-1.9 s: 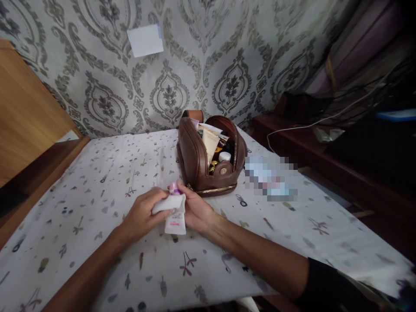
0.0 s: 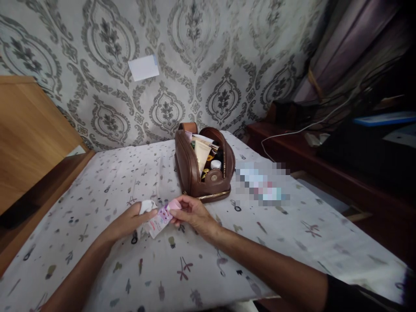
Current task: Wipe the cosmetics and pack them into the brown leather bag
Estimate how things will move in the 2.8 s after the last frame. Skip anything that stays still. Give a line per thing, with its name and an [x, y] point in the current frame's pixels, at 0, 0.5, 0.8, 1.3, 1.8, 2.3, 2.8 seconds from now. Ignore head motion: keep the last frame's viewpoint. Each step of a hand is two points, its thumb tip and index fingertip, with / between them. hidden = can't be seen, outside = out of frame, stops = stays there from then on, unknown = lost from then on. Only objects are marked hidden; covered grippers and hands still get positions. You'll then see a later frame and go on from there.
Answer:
pink and white cosmetic tube: [163, 218] [161, 229] [162, 217] [151, 219] [179, 190] [208, 144] [205, 143]
white wipe: [148, 207] [165, 205] [142, 208] [136, 193] [142, 184] [157, 200] [156, 204]
left hand: [159, 209]/[152, 217] [175, 208]/[167, 219] [159, 212]/[152, 217] [153, 191]/[144, 199] [155, 166]/[154, 174] [171, 190]/[168, 202] [168, 194]/[166, 207]
right hand: [168, 211]/[171, 208] [168, 220]/[174, 213] [171, 209]/[178, 206] [161, 243]/[171, 225] [194, 215]/[193, 206] [212, 148]/[216, 137] [208, 149]/[214, 146]

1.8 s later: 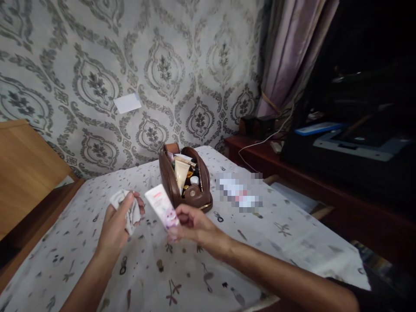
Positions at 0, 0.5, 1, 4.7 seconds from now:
pink and white cosmetic tube: [163, 209] [186, 163] [185, 162] [191, 172]
white wipe: [126, 208] [143, 222] [142, 226] [141, 219]
left hand: [135, 191]/[137, 197] [154, 210]/[154, 222] [152, 214]/[152, 228] unknown
right hand: [168, 231]/[172, 223] [187, 167]/[190, 157] [185, 168]/[191, 164] [175, 140]/[178, 150]

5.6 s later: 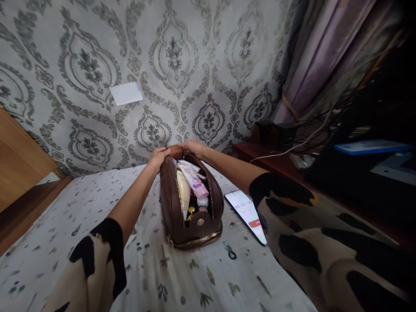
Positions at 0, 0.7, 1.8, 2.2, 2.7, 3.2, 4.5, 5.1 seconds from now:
left hand: [174, 150]/[170, 151] [175, 147]/[173, 147] [179, 151]/[179, 145] [179, 152]/[179, 146] unknown
right hand: [176, 140]/[175, 142] [176, 140]/[177, 143] [184, 146]/[184, 141] [185, 145]/[182, 142] [183, 147]/[185, 149] [186, 161]/[186, 157] [203, 193]/[200, 180] [213, 192]/[201, 187]

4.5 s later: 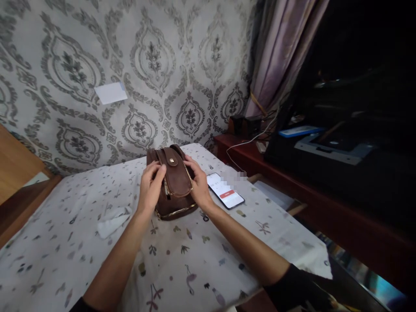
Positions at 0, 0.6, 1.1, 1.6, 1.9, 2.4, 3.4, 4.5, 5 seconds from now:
left hand: [163, 165]/[167, 170] [163, 169]/[166, 172] [164, 170]/[166, 174] [165, 171]/[166, 174] [164, 169]/[157, 161] [163, 161]/[154, 149] [162, 162]/[155, 149] [150, 152]/[151, 151] [157, 147]/[154, 149]
right hand: [181, 171]/[179, 162] [187, 169]/[179, 167] [184, 174]/[181, 167] [177, 163]/[178, 153] [173, 161]/[174, 153] [169, 157]/[171, 146] [156, 182]/[173, 156] [151, 175]/[160, 154] [152, 176]/[161, 154]

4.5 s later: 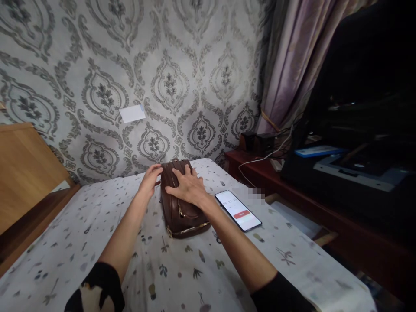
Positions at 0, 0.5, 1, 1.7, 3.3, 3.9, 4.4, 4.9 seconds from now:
left hand: [164, 167]/[164, 166] [169, 162]/[166, 164] [172, 159]/[168, 157] [168, 160]/[164, 158] [180, 161]/[180, 160] [184, 153]/[180, 156] [180, 159]/[177, 157] [179, 158]/[176, 157]

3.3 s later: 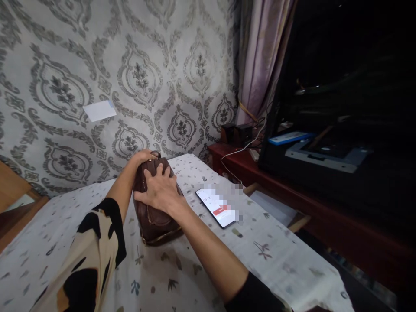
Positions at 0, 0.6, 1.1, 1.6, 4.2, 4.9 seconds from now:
left hand: [157, 159]/[157, 159] [161, 151]/[157, 154] [157, 157]/[154, 155] [156, 156]/[152, 155] [143, 152]/[142, 153] unknown

